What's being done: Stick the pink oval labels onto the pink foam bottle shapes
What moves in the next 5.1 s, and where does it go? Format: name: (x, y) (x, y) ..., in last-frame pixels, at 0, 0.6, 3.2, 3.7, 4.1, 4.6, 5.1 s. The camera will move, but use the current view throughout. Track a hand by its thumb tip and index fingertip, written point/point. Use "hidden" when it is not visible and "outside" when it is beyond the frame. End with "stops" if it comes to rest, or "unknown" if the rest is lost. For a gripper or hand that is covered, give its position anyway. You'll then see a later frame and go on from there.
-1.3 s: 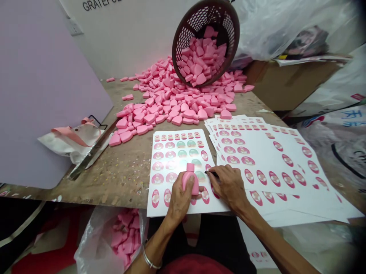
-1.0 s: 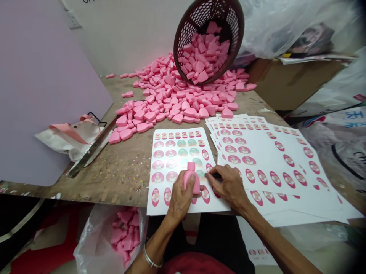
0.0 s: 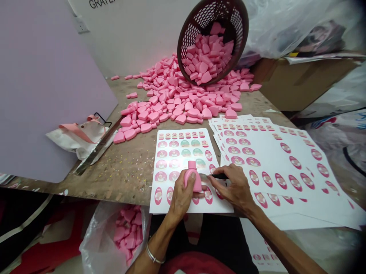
pink foam bottle shape: hidden hidden (138, 156) (141, 160) (179, 179) stops
black tweezers: (218, 177) (214, 178) (198, 174) (219, 161) (202, 173) (201, 174) (207, 174)
green rounded label: (204, 177) (194, 182) hidden hidden hidden hidden hidden
left hand: (196, 172)/(197, 173) (177, 168)/(195, 169) (135, 150)/(130, 150) (147, 157)/(145, 156) (184, 174)/(184, 174) (186, 175)/(186, 174) (168, 169)/(182, 171)
right hand: (211, 175)/(215, 174) (202, 177)/(200, 172) (193, 177)/(192, 171) (214, 159)/(214, 161) (197, 173)/(198, 171) (196, 174)/(199, 175) (197, 173)/(197, 171)

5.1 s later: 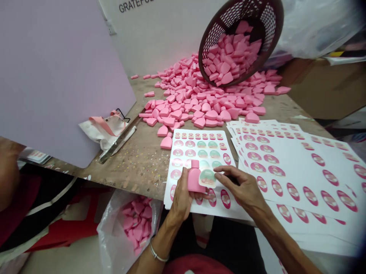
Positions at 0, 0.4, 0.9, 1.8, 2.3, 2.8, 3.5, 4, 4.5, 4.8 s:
pink foam bottle shape: (166, 142) (166, 142) (166, 142) (167, 138) (196, 162) (197, 164) (197, 165) (198, 164) hidden hidden
black tweezers: (228, 176) (220, 180) (223, 169) (218, 166) (219, 161) (217, 163) (219, 164) (216, 164) (217, 149) (211, 149)
green rounded label: (208, 178) (199, 182) (198, 182) hidden hidden hidden hidden hidden hidden hidden
green rounded label: (217, 164) (217, 164) (217, 164) (217, 164) (217, 164) (206, 164) (199, 167) (200, 168) hidden hidden
left hand: (186, 167)/(199, 171) (185, 167)/(203, 170) (212, 185)/(206, 176) (172, 139)/(165, 137) (204, 158)/(200, 160) (203, 158)/(202, 160) (186, 153)/(203, 157) (197, 158)/(202, 159) unknown
right hand: (216, 174)/(216, 172) (207, 177)/(205, 174) (205, 177)/(212, 162) (209, 166)/(211, 162) (216, 160)/(216, 160) (212, 162)/(215, 163) (207, 161)/(206, 158) (206, 162)/(208, 157) (204, 153)/(208, 146) (203, 149)/(204, 146)

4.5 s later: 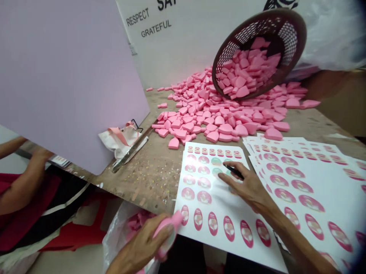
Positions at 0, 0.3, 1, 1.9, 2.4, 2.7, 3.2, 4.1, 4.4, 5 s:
pink foam bottle shape: (174, 143) (174, 143) (209, 175) (230, 187) (227, 185) (223, 184) (227, 186) (181, 220) hidden hidden
pink foam bottle shape: (226, 138) (226, 138) (226, 138) (226, 138) (226, 138) (226, 138) (226, 138) (226, 138) (226, 138) (209, 188)
black tweezers: (233, 170) (227, 169) (249, 182) (252, 189) (257, 190) (269, 189) (255, 194) (248, 152) (236, 138) (255, 169)
green rounded label: (243, 178) (243, 178) (243, 178) (257, 188) (257, 187) (267, 187) (252, 198) (194, 227) hidden hidden
right hand: (218, 173)/(222, 165) (217, 169)/(218, 165) (246, 180)/(245, 180) (244, 186)/(249, 187) (244, 185)/(251, 189) (252, 181)/(256, 185) (238, 185)/(234, 182) (236, 153)/(240, 148) (232, 140)/(233, 137) (243, 173)/(238, 169)

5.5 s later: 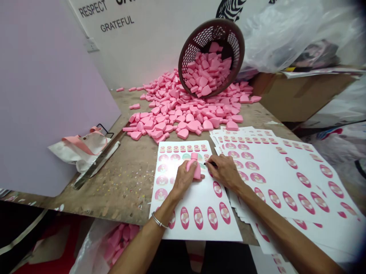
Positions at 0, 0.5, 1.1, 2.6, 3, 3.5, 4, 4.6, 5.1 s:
pink foam bottle shape: (194, 167) (194, 167) (193, 167) (191, 169) (189, 168) (150, 216) hidden hidden hidden
pink foam bottle shape: (183, 134) (183, 134) (183, 134) (183, 134) (183, 134) (183, 134) (179, 135) (173, 179) (176, 176)
black tweezers: (211, 164) (211, 161) (209, 163) (210, 172) (206, 165) (198, 140) (197, 151) (196, 165) (195, 169)
green rounded label: (202, 167) (202, 167) (202, 167) (189, 178) (186, 176) (147, 224) hidden hidden hidden
left hand: (198, 161)/(197, 164) (197, 161)/(197, 163) (197, 160)/(197, 163) (178, 161)/(196, 167) (195, 174)/(194, 168) (149, 206)/(154, 203) unknown
right hand: (208, 163)/(208, 165) (205, 161)/(206, 161) (203, 163)/(207, 163) (197, 171)/(195, 167) (197, 167)/(202, 161) (189, 142)/(194, 140) (179, 129)/(183, 132) (194, 164)/(194, 164) (194, 168)/(194, 170)

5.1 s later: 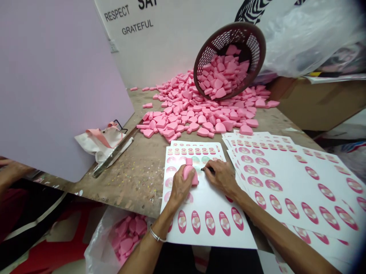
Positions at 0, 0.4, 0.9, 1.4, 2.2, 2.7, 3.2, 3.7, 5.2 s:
pink foam bottle shape: (190, 173) (189, 172) (189, 173) (189, 173) (188, 172) (191, 177) (191, 175) (191, 176) (180, 189)
black tweezers: (208, 169) (207, 168) (209, 167) (207, 165) (211, 167) (213, 174) (211, 173) (211, 173) (217, 154)
green rounded label: (200, 170) (200, 170) (200, 170) (200, 170) (197, 169) (193, 180) (192, 178) (193, 179) (180, 191)
left hand: (195, 168)/(194, 171) (195, 168)/(194, 171) (193, 168)/(193, 170) (193, 168)/(193, 171) (188, 163)/(191, 167) (178, 164)/(195, 169) (177, 164)/(198, 168) (195, 170)/(198, 168) (186, 185)/(187, 184)
right hand: (206, 168)/(206, 170) (205, 166)/(205, 167) (205, 166)/(206, 168) (204, 164)/(205, 165) (203, 166)/(209, 167) (200, 172)/(197, 169) (198, 171)/(195, 170) (198, 172)/(196, 169) (206, 154)/(208, 149)

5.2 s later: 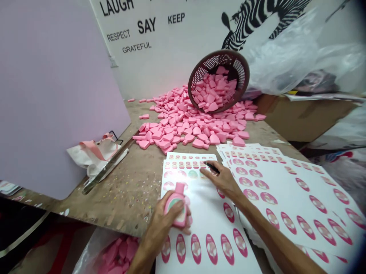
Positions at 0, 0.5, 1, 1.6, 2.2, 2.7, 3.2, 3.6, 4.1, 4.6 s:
pink foam bottle shape: (198, 143) (196, 148) (184, 181) (187, 175) (187, 175) (187, 176) (186, 175) (186, 177) (189, 181) (189, 179)
black tweezers: (212, 167) (210, 147) (206, 169) (204, 170) (204, 173) (205, 174) (204, 174) (212, 178) (212, 185) (211, 184)
green rounded label: (193, 174) (193, 174) (193, 174) (193, 174) (193, 174) (193, 174) (194, 174) (192, 177) (189, 186) (189, 184)
left hand: (183, 202)/(183, 200) (146, 204)/(147, 199) (188, 175)/(189, 178) (191, 168)/(190, 170) (191, 169)/(190, 170) (191, 169)/(191, 171) (190, 168)/(190, 170) (176, 167)/(190, 173) (176, 170)/(195, 173) (179, 170)/(196, 174)
right hand: (202, 167)/(203, 162) (201, 154)/(203, 152) (203, 167)/(202, 169) (202, 171)/(202, 172) (202, 172)/(203, 175) (203, 172)/(203, 175) (198, 174)/(203, 174) (201, 175)/(202, 172) (198, 183)/(197, 179) (199, 182)/(197, 178)

